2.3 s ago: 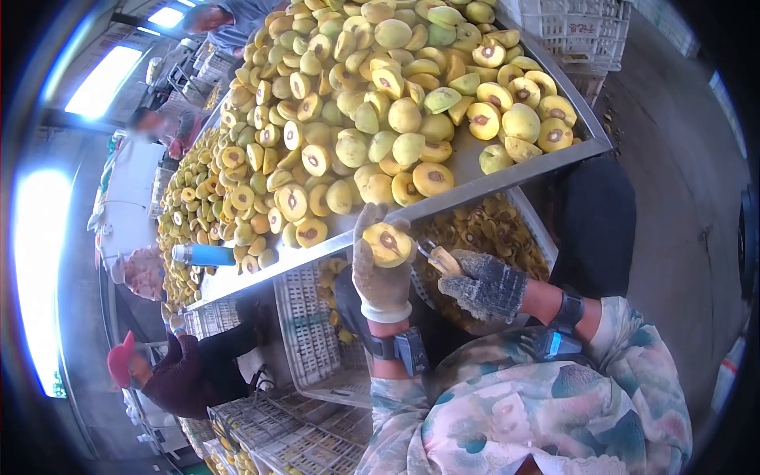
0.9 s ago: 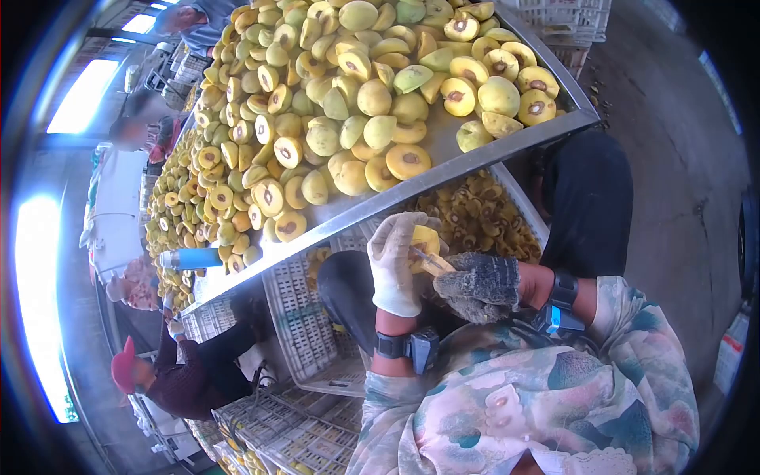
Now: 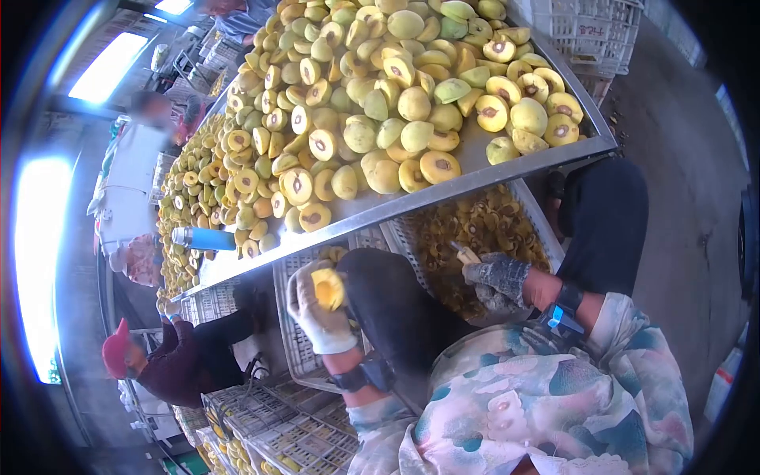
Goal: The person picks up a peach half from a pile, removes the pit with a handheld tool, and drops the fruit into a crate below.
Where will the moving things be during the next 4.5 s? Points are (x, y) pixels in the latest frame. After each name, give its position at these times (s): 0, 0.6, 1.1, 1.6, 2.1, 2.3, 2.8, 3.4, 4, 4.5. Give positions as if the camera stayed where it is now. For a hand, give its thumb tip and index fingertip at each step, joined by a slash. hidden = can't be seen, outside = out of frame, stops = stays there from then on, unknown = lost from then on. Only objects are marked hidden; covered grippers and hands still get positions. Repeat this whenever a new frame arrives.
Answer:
wooden-handled pitting tool: (467, 255) (470, 248) (453, 244) (450, 244) (461, 260) (464, 260) (456, 269) (469, 260) (457, 250) (451, 242)
yellow peach half: (384, 177) (377, 163) (388, 210) (426, 232) (448, 246) (450, 245) (454, 247) hidden hidden hidden
yellow peach half: (315, 217) (315, 217) (315, 217) (315, 217) (315, 217) (315, 217) (315, 217) (315, 217) (316, 210) (417, 229)
left hand: (300, 273)/(311, 266) (396, 165)/(366, 179) (352, 213)/(386, 189) (389, 216)/(416, 207) (429, 210)/(455, 228) (429, 216)/(458, 223) (434, 218)/(459, 223) (294, 263)/(277, 260) (315, 205)/(300, 200) (380, 216)/(406, 206)
right hand: (465, 277)/(471, 284) (464, 263)/(465, 271) (454, 272)/(445, 267) (447, 267)/(443, 265) (460, 286)/(450, 281) (467, 287)/(454, 283) (471, 290)/(451, 291) (465, 277)/(470, 285) (457, 271)/(458, 271) (447, 264)/(443, 262)

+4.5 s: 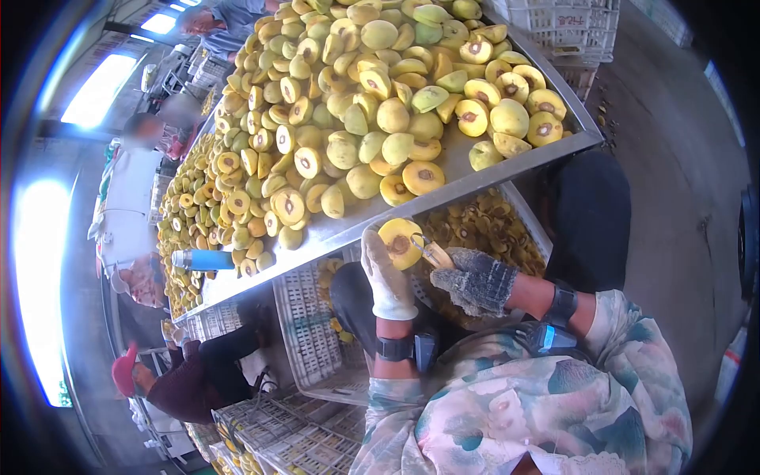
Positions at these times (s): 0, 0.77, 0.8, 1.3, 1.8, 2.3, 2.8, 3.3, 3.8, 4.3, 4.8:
wooden-handled pitting tool: (435, 254) (446, 268) (447, 269) (435, 291) (466, 239) (457, 246) (436, 255) (453, 228) (460, 248) (452, 263) (454, 266)
yellow peach half: (400, 243) (434, 248) (433, 247) (453, 248) (337, 297) hidden hidden hidden hidden hidden hidden
yellow peach half: (332, 201) (332, 201) (332, 201) (332, 201) (332, 201) (337, 193) (362, 230) (424, 251) (412, 249) (433, 249) (436, 253)
left hand: (362, 235)/(389, 221) (409, 230)/(434, 226) (410, 230)/(431, 225) (416, 229)/(454, 222) (309, 287)/(328, 273) (345, 204)/(326, 185) (331, 233)/(350, 209) (409, 239)/(412, 234) (386, 240)/(391, 232) (415, 236)/(421, 224) (417, 233)/(438, 225)
right hand: (432, 277)/(427, 275) (460, 293)/(445, 296) (462, 292)/(445, 296) (456, 300)/(447, 314) (469, 255)/(472, 267) (457, 265)/(465, 273) (437, 278)/(429, 278) (436, 256)/(442, 231) (451, 278)/(448, 269) (445, 294)/(435, 283) (447, 295)/(435, 282)

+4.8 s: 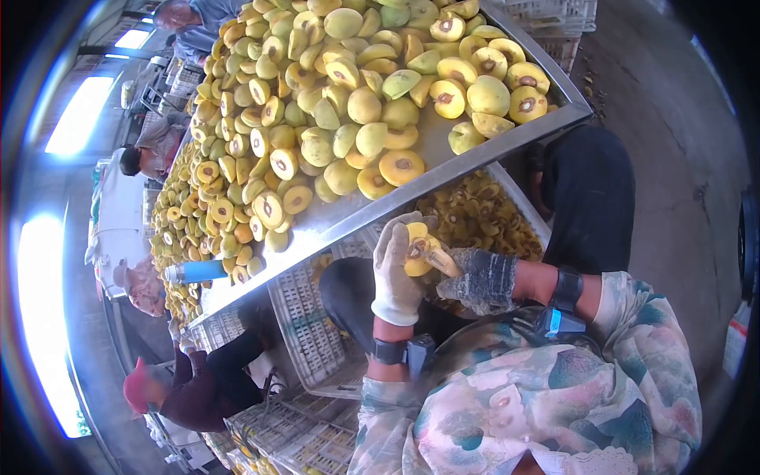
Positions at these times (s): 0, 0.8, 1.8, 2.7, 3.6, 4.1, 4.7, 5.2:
wooden-handled pitting tool: (439, 259) (437, 269) (441, 246) (426, 256) (436, 269) (436, 286) (449, 256) (448, 238)
yellow peach half: (373, 182) (373, 182) (334, 200) (404, 246) (422, 258) (425, 259) hidden hidden
yellow peach half: (341, 177) (341, 177) (341, 177) (341, 177) (341, 177) (341, 177) (341, 177) (317, 191)
left hand: (395, 229)/(419, 218) (393, 233)/(427, 213) (322, 198)/(326, 180) (370, 234)/(395, 219) (411, 230)/(424, 233) (399, 238)/(431, 237) (306, 228)/(274, 218) (310, 186)/(312, 178)
right hand: (435, 290)/(421, 277) (462, 278)/(438, 287) (438, 274)/(429, 267) (421, 274)/(419, 276) (442, 286)/(432, 292) (453, 290)/(437, 305) (446, 256)/(449, 279) (445, 249)/(445, 263)

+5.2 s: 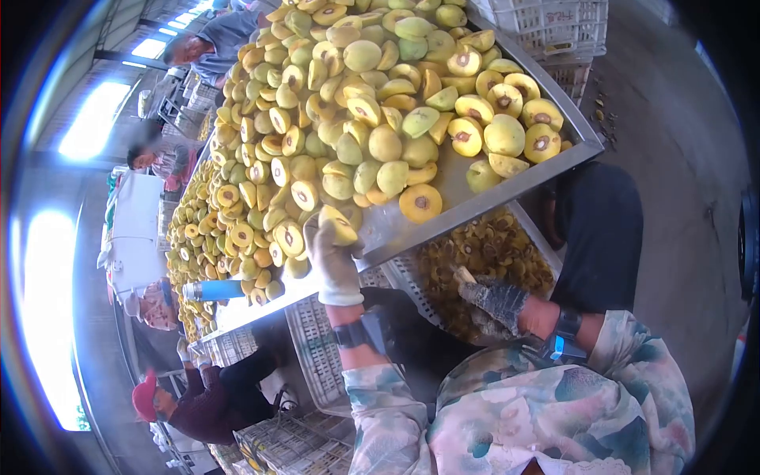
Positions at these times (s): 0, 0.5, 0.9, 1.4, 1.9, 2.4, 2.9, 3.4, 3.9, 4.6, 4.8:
wooden-handled pitting tool: (463, 275) (438, 289) (446, 281) (451, 286) (456, 290) (458, 287) (461, 287) (459, 291) (449, 305) (461, 299) (458, 299)
yellow peach half: (338, 226) (392, 271) (418, 271) (430, 276) (440, 281) (441, 278) (442, 278) (445, 281) (438, 290) (333, 333) hidden
left hand: (333, 223)/(334, 213) (352, 267)/(385, 247) (384, 273)/(400, 249) (424, 275)/(418, 255) (420, 264)/(435, 254) (426, 260)/(437, 257) (434, 262)/(440, 256) (435, 265)/(445, 256) (419, 275)/(438, 264) (318, 327)/(316, 313) (323, 299)/(289, 290)
right hand: (461, 286)/(459, 298) (441, 310)/(433, 311) (447, 300)/(439, 301) (451, 308)/(441, 306) (464, 312)/(451, 314) (458, 306)/(451, 310) (458, 299)/(451, 308) (470, 300)/(459, 312) (470, 313)/(459, 324) (458, 305)/(462, 321) (460, 307)/(463, 325)

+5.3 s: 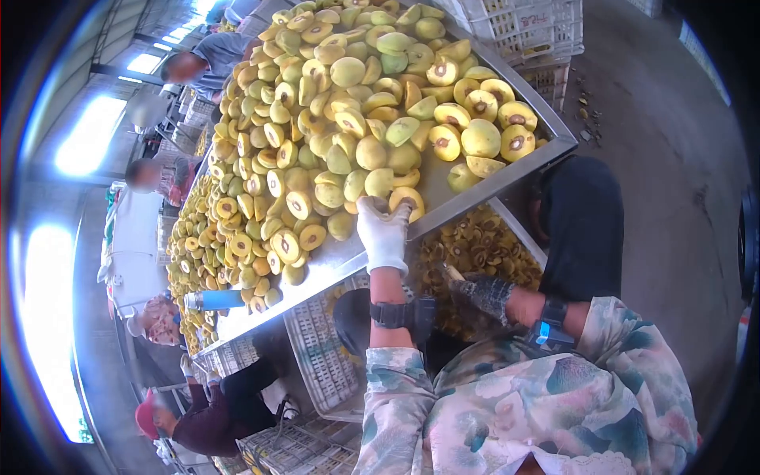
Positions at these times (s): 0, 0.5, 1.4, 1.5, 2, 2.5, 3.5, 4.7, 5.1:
wooden-handled pitting tool: (452, 273) (433, 278) (438, 287) (439, 290) (434, 306) (455, 291) (436, 291) (424, 297) (420, 305)
yellow peach half: (406, 204) (400, 260) (425, 267) (433, 272) (426, 282) (319, 331) hidden hidden hidden
yellow peach half: (293, 273) (293, 273) (293, 273) (293, 273) (293, 273) (293, 273) (306, 266) (400, 292) (404, 291)
left hand: (410, 205)/(382, 203) (383, 255)/(379, 246) (403, 257)/(417, 250) (414, 255)/(433, 253) (397, 272)/(428, 261) (305, 320)/(308, 314) (317, 271)/(296, 256) (351, 285)/(393, 270) (365, 275)/(400, 276)
right hand: (451, 277)/(447, 290) (433, 296)/(432, 301) (446, 301)/(437, 309) (453, 299)/(445, 312) (450, 310)/(439, 330) (457, 304)/(462, 312) (437, 302)/(444, 308) (423, 315)/(427, 302) (419, 328)/(417, 331)

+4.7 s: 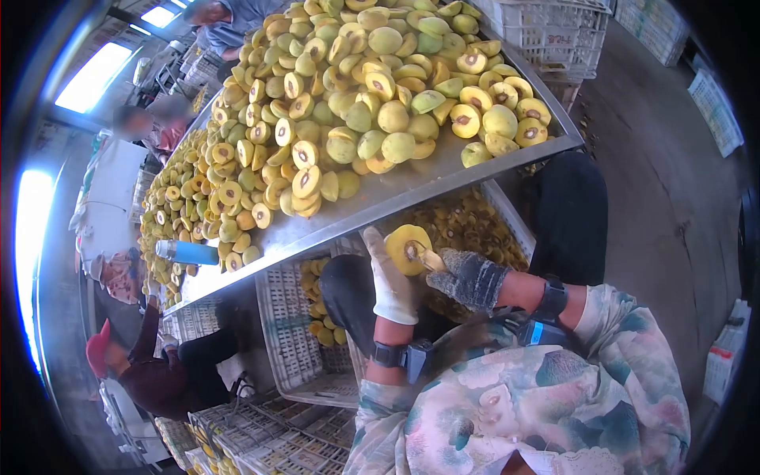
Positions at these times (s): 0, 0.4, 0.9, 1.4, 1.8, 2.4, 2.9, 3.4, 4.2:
wooden-handled pitting tool: (430, 259) (429, 262) (425, 263) (433, 265) (436, 260) (443, 265) (455, 290) (451, 271) (467, 254)
yellow peach half: (407, 249) (408, 251) (406, 246) (423, 250) (430, 247) (432, 249) (443, 277) (407, 264) (276, 287)
peach pit with flesh: hidden hidden hidden hidden hidden hidden hidden (438, 283) (351, 299)
left hand: (360, 233)/(403, 227) (375, 226)/(405, 237) (384, 239)/(392, 231) (411, 231)/(417, 234) (417, 229)/(427, 231) (415, 232)/(423, 230) (451, 261)/(457, 259) (371, 254)/(404, 240) (290, 284)/(273, 268)
right hand: (428, 277)/(430, 266) (427, 286)/(422, 291) (433, 279)/(424, 287) (449, 274)/(436, 283) (455, 269)/(444, 286) (458, 272)/(454, 289) (479, 291)/(462, 302) (472, 267)/(454, 286) (463, 267)/(465, 273)

